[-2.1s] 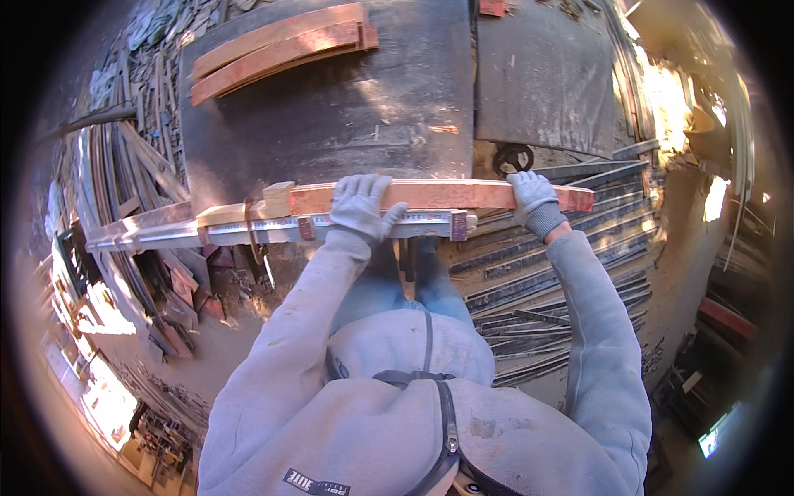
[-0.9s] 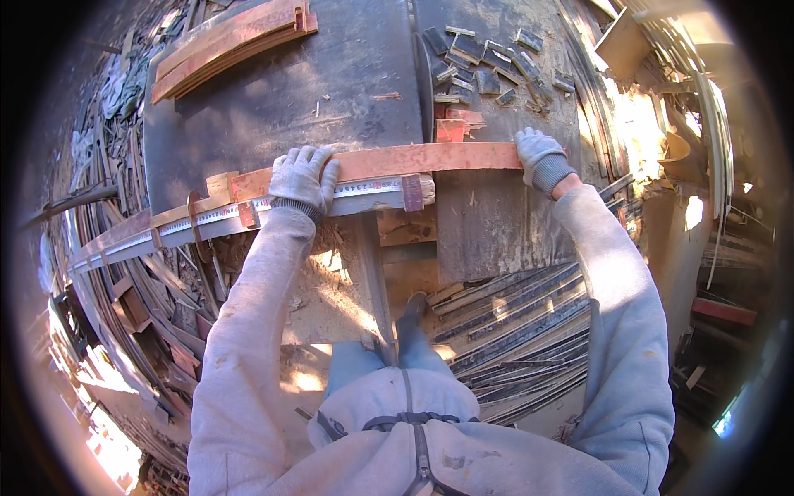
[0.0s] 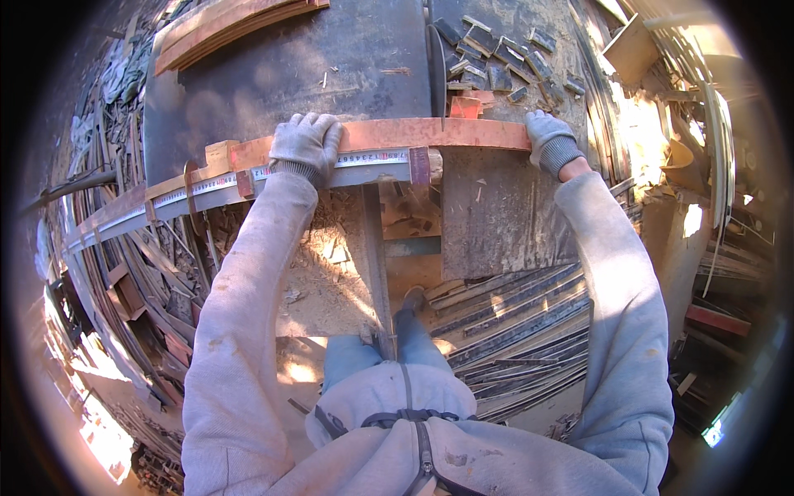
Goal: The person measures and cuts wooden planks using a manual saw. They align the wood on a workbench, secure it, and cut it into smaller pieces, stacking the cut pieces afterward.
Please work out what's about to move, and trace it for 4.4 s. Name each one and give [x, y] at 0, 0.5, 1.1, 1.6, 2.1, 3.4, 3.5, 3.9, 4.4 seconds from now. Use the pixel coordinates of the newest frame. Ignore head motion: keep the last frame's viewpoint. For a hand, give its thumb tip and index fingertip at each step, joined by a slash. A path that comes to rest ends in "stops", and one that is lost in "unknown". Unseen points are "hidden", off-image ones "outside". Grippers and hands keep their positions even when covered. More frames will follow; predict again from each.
long reddish plank bundle: [391, 134] [344, 138] [326, 218] [243, 258] [243, 222] stops
short reddish plank bundle: hidden [508, 179] [529, 263] [515, 283] [449, 292] [419, 332] [428, 330] [433, 325] [448, 230]
left hand: [339, 126]/[332, 123] [347, 132]/[335, 123] [352, 232]/[333, 206] [219, 249]/[239, 246] [280, 257]/[268, 243] [389, 386]/[366, 324] [396, 377]/[384, 317] [394, 362]/[392, 313] [394, 277]/[398, 216]
right hand: [536, 146]/[531, 125] [531, 215]/[540, 203] [520, 310]/[533, 283] [509, 330]/[520, 301] [484, 317]/[490, 299] [461, 318]/[462, 308] [460, 318]/[460, 309] [458, 315]/[459, 306] [508, 233]/[505, 203]

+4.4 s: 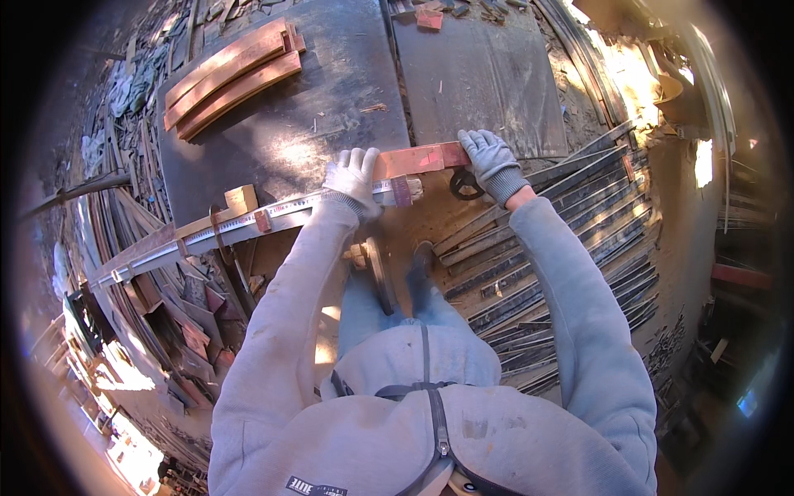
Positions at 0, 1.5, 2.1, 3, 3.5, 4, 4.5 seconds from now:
short reddish plank bundle: [416, 160] [363, 44] [381, 141] [505, 256] [540, 369] [556, 423] [556, 411]
reddish wood offcuts: hidden [498, 87] outside hidden hidden hidden hidden
left hand: [375, 202]/[372, 153] [357, 84]/[351, 37] [375, 175]/[369, 127] [478, 226]/[502, 238] [528, 349]/[550, 351] [550, 401]/[561, 401] [555, 415]/[563, 402]
right hand: [472, 159]/[462, 134] [512, 107]/[513, 73] outside [523, 309]/[526, 278] [529, 404]/[546, 373] [542, 447]/[577, 434] [561, 465]/[582, 457]

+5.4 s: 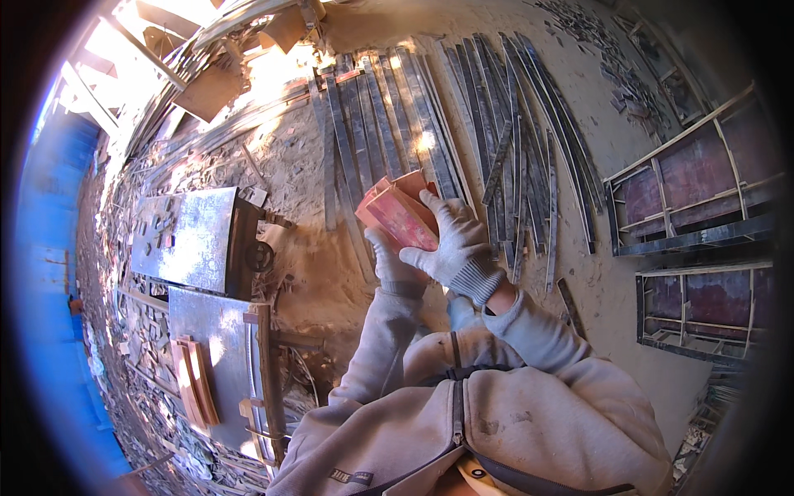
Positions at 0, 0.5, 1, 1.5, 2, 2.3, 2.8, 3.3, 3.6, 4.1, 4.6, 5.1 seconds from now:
short reddish plank bundle: [403, 215] [451, 196] [459, 241] hidden hidden hidden hidden hidden hidden hidden hidden hidden
small reddish board: hidden hidden [419, 220] [398, 217] [402, 227] [416, 234] [423, 237] [406, 258] [404, 247] [409, 244] [378, 257] [268, 293]
left hand: [364, 230]/[400, 203] [409, 192]/[432, 181] [428, 231]/[417, 220] [383, 220]/[390, 207] [405, 223]/[398, 206] [443, 231]/[420, 222] [445, 228]/[421, 220] [401, 243]/[414, 231] [388, 247]/[392, 218] [370, 265]/[361, 254] [355, 271]/[347, 267] [277, 316]/[252, 311]
right hand: [407, 251]/[435, 194] [461, 216]/[447, 196] [473, 250]/[461, 245] [616, 21]/[590, 15] [449, 257]/[434, 242] [467, 262]/[452, 248] [470, 266]/[458, 250] [472, 206]/[460, 201] [449, 260]/[437, 250] [441, 241]/[437, 230] [413, 235]/[389, 201] [288, 264]/[262, 260]

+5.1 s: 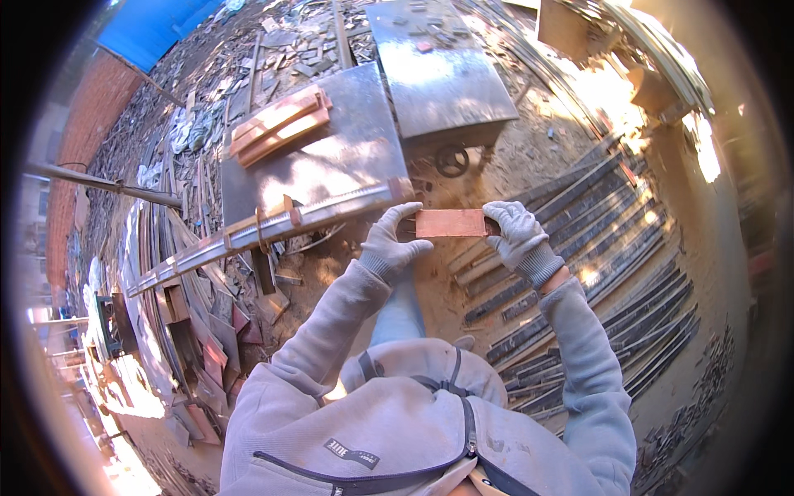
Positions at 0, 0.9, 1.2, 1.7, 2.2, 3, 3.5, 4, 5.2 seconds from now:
small reddish board: [450, 223] [387, 86] [365, 79] hidden hidden hidden hidden hidden hidden
dark wooden strip: [593, 358] [593, 358] [593, 358] [593, 358] [593, 358] [593, 358] [593, 358] [593, 358] [547, 385]
long dark wooden strip: [553, 405] [553, 405] [553, 405] [553, 405] [553, 405] [553, 405] [553, 405] [553, 405] [560, 373]
left hand: [428, 243]/[418, 205] [375, 94]/[369, 83] [367, 86]/[356, 79] outside [453, 298]/[452, 301] [471, 325]/[469, 321] [520, 349]/[526, 335] [548, 340]/[559, 322] [507, 388]/[510, 373]
right hand: [490, 239]/[486, 209] [412, 90]/[406, 76] [415, 82]/[422, 75] [373, 65]/[383, 70] [404, 424]/[408, 424] [366, 422]/[360, 421] [440, 443]/[439, 448] [474, 406]/[481, 421] [523, 375]/[517, 374]

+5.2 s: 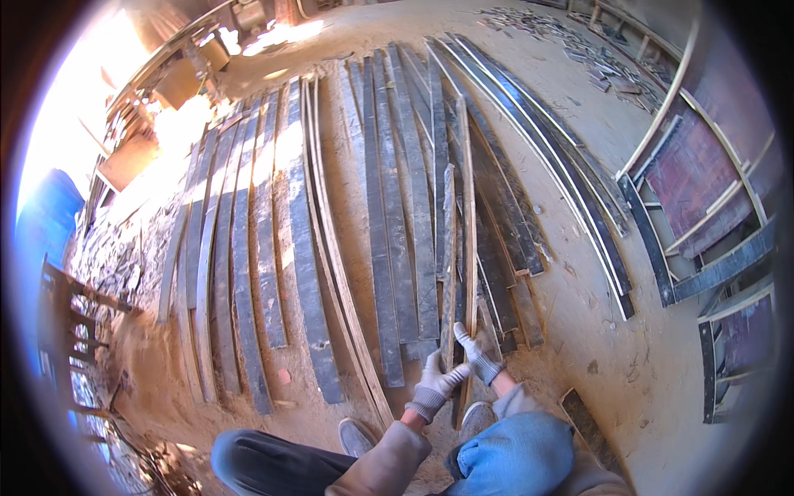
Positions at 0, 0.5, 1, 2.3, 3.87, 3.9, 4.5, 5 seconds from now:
dark wooden strip: [448, 273] [457, 281] [401, 281] [396, 275] [393, 281] [394, 279] [396, 286] [379, 284]
long dark wooden strip: [469, 236] [470, 258] [408, 274] [400, 265] [401, 276] [402, 274] [401, 281] [389, 276]
long dark strip with pale edge: hidden hidden hidden [458, 199] [448, 215] [448, 215] hidden hidden
short dark wooden strip: hidden hidden hidden hidden [489, 294] [492, 295] [455, 218] [371, 301]
left hand: [471, 368]/[450, 351] [478, 401]/[454, 381] [440, 365]/[435, 356] [403, 372]/[423, 353] [419, 369]/[422, 355] [420, 368]/[423, 355] [405, 378]/[426, 358] [422, 411]/[419, 392]
right hand: [453, 326]/[460, 333] [446, 317]/[445, 319] [444, 298]/[458, 286] [511, 318]/[507, 310] [508, 351]/[507, 344] [521, 359]/[521, 350] [452, 268]/[479, 248] [422, 261]/[425, 262]

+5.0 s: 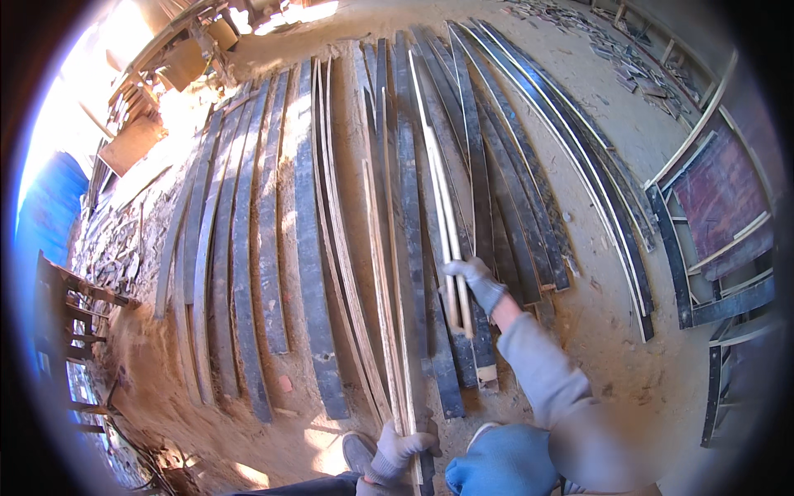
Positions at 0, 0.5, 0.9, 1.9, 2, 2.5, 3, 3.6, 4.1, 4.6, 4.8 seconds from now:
dark wooden strip: [395, 304] [369, 302] [311, 333] [346, 315] [355, 311] [379, 294] [363, 334] [357, 319] [358, 312] [368, 316] [365, 319]
long dark wooden strip: [406, 291] [382, 289] [323, 321] [357, 302] [365, 298] [388, 281] hidden hidden hidden hidden hidden
short dark wooden strip: [383, 316] [359, 314] [297, 338] [336, 321] [345, 318] [376, 306] hidden hidden hidden hidden hidden
pair of dark wooden strips: [442, 217] [430, 255] [358, 267] [349, 207] [349, 207] hidden hidden hidden hidden hidden hidden
long black plywood strip: hidden hidden [445, 245] [451, 221] [443, 221] [404, 257] [369, 302] [361, 291] [363, 289] [373, 293] [371, 297]
long dark wooden strip: hidden hidden [392, 244] [392, 244] [392, 244] [392, 244] [392, 244] [390, 228] [418, 226] [448, 220] [448, 220]
left hand: [434, 440]/[432, 418] [449, 440]/[441, 421] [400, 437]/[384, 409] [418, 423]/[410, 402] [421, 421]/[413, 402] [428, 386]/[428, 370] [361, 389]/[388, 362] [356, 388]/[388, 367] [362, 387]/[393, 367] stops
right hand: [441, 269]/[444, 269] [427, 330]/[438, 319] [358, 330]/[382, 300] [462, 315]/[447, 326] [450, 331]/[446, 337] [431, 406]/[440, 392] [442, 350]/[468, 332] [391, 370]/[401, 348] [436, 381]/[448, 354] [454, 366]/[471, 330] [437, 387]/[450, 346]

